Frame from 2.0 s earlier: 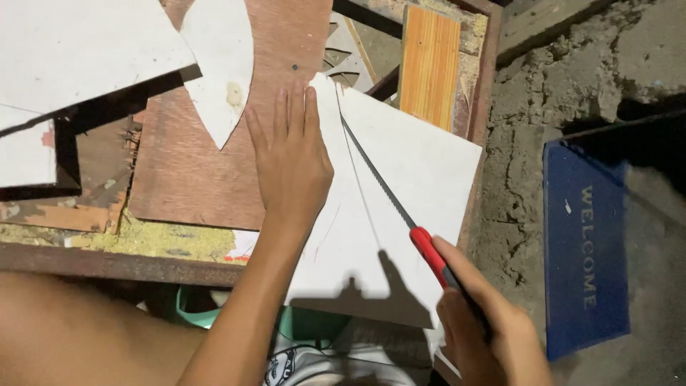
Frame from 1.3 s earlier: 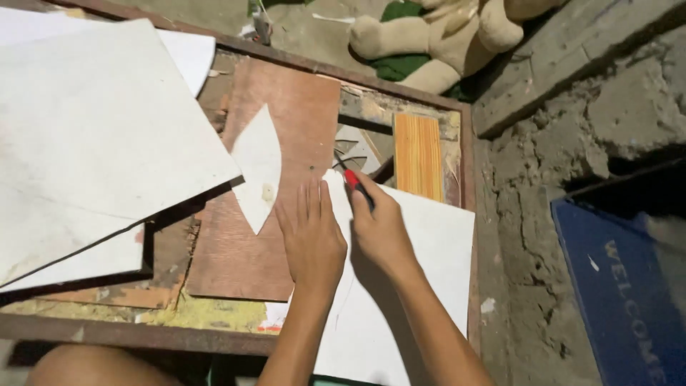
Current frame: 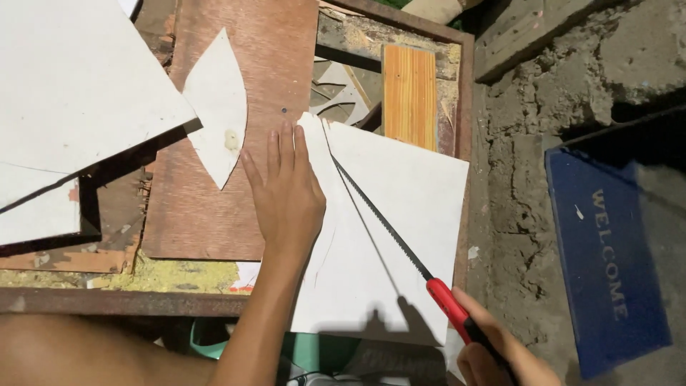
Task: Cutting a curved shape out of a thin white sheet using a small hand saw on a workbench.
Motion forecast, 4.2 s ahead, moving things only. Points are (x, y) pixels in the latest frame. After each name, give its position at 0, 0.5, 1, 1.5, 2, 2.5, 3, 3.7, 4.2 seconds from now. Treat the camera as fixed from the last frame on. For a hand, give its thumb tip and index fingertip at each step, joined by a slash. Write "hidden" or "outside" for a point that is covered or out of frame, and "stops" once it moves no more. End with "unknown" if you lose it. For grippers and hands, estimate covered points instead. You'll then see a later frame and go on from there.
small hand saw with red and black handle: (432, 290) (411, 272) (385, 248) (345, 191) (335, 184) (341, 183) (335, 178) (373, 232) (353, 191)
thin white rectangular sheet with traced curve: (378, 234) (375, 236) (369, 236) (372, 232) (368, 221) (364, 224) stops

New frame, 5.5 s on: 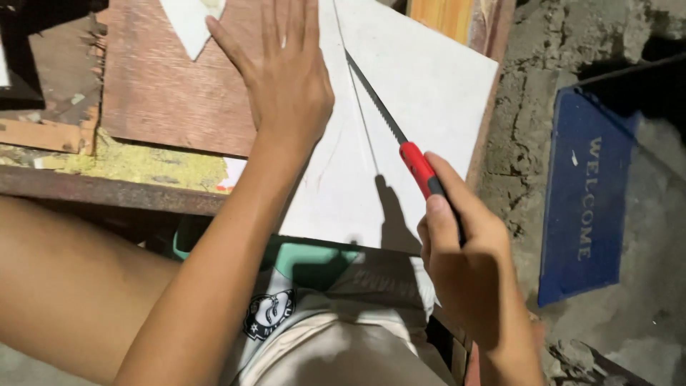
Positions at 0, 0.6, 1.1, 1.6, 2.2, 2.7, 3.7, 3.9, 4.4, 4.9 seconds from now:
small hand saw with red and black handle: (412, 155) (364, 71) (392, 136) (392, 114) (351, 90) (353, 68) (418, 160) (359, 94) (356, 82) (399, 133)
thin white rectangular sheet with traced curve: (381, 123) (384, 121) (381, 118) (385, 125) (384, 130) (381, 106) (377, 109) (382, 108) (379, 111) (378, 112)
left hand: (302, 54)/outside (307, 58)/outside (299, 60)/outside (301, 63)/outside (307, 61)/(311, 2) (308, 53)/outside (295, 60)/outside (305, 60)/(305, 5) (309, 60)/outside (308, 62)/(311, 1)
right hand: (435, 201)/(425, 156) (381, 89)/(370, 66) (405, 167)/(400, 133) (409, 150)/(405, 114) (364, 114)/(360, 90) (368, 88)/(363, 61) (444, 194)/(436, 154) (373, 113)/(366, 89) (373, 101)/(365, 77) (429, 168)/(416, 126)

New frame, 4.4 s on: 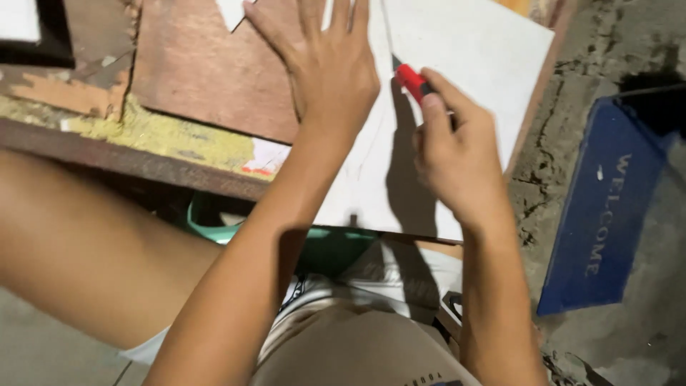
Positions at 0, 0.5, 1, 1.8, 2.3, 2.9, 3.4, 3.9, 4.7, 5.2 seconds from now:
small hand saw with red and black handle: (407, 76) (451, 138) (438, 152) (412, 26) (453, 121) (448, 133) (402, 71) (425, 64) (445, 85) (455, 96)
thin white rectangular sheet with traced curve: (422, 107) (420, 109) (422, 118) (427, 87) (427, 85) (425, 98) (425, 95) (424, 94) (436, 112) (429, 95)
left hand: (356, 45)/outside (353, 48)/outside (346, 53)/outside (367, 40)/outside (365, 38)/outside (363, 41)/outside (366, 41)/outside (365, 41)/outside (369, 42)/outside (355, 37)/outside
right hand: (425, 99)/(416, 71) (483, 180)/(468, 131) (457, 181)/(443, 143) (430, 50)/(415, 18) (482, 167)/(468, 123) (465, 167)/(454, 129) (415, 93)/(408, 62) (446, 83)/(429, 48) unknown

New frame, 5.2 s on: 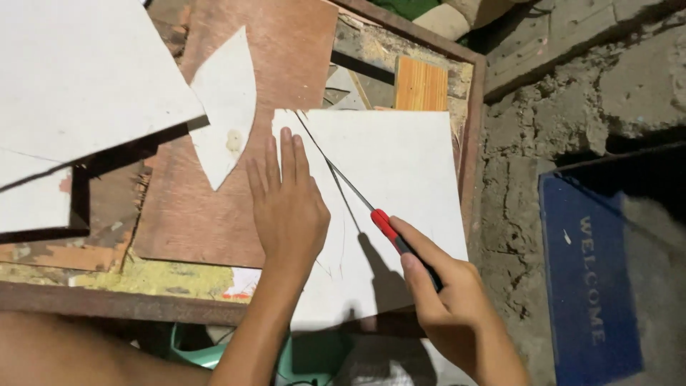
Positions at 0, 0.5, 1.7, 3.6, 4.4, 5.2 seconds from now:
small hand saw with red and black handle: (381, 220) (415, 234) (500, 315) (345, 211) (381, 266) (389, 280)
left hand: (306, 177)/(296, 134) (301, 177)/(292, 134) (304, 175)/(295, 133) (301, 182)/(305, 177) (299, 179)/(305, 138) (289, 188)/(297, 153)
right hand: (412, 256)/(389, 216) (461, 279)/(440, 234) (565, 365)/(530, 313) (357, 228)/(349, 203) (398, 298)/(390, 256) (413, 314)/(405, 268)

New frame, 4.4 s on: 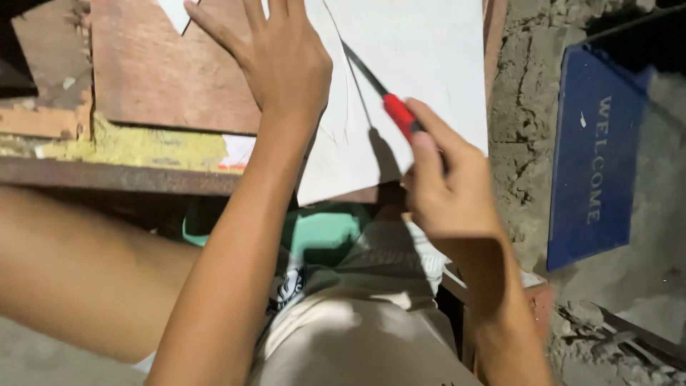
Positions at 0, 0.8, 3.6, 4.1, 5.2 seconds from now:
small hand saw with red and black handle: (396, 108) (406, 122) (358, 94) (356, 52) (354, 62)
thin white rectangular sheet with traced curve: (388, 70) (387, 71) hidden (372, 26) (386, 57)
left hand: (287, 24)/outside (276, 37)/outside unknown
right hand: (418, 139)/(406, 99) (436, 149)/(423, 111) (381, 107)/(371, 80) (379, 74)/(368, 54) (370, 78)/(350, 59)

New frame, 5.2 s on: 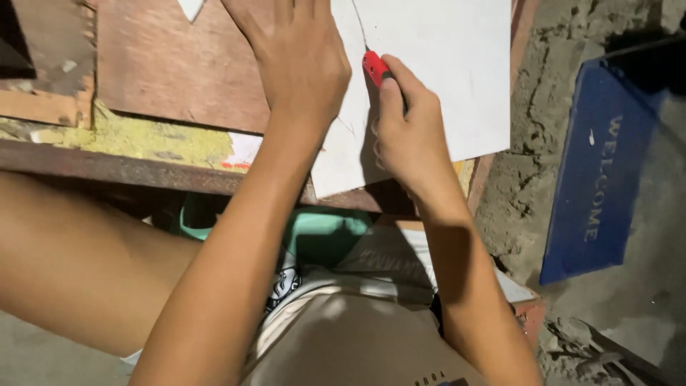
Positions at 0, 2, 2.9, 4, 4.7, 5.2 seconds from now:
small hand saw with red and black handle: (373, 63) (385, 65) (385, 77) (408, 137) (391, 127) (380, 64)
thin white rectangular sheet with traced curve: (405, 59) (399, 57) (399, 60) (395, 46) (400, 53) (402, 57)
left hand: (315, 26)/outside (319, 28)/outside (329, 22)/outside (322, 31)/outside unknown
right hand: (389, 83)/(368, 60) (420, 73)/(398, 57) (394, 98)/(397, 67) (426, 175)/(427, 125) (403, 159)/(404, 113) (393, 100)/(393, 62)

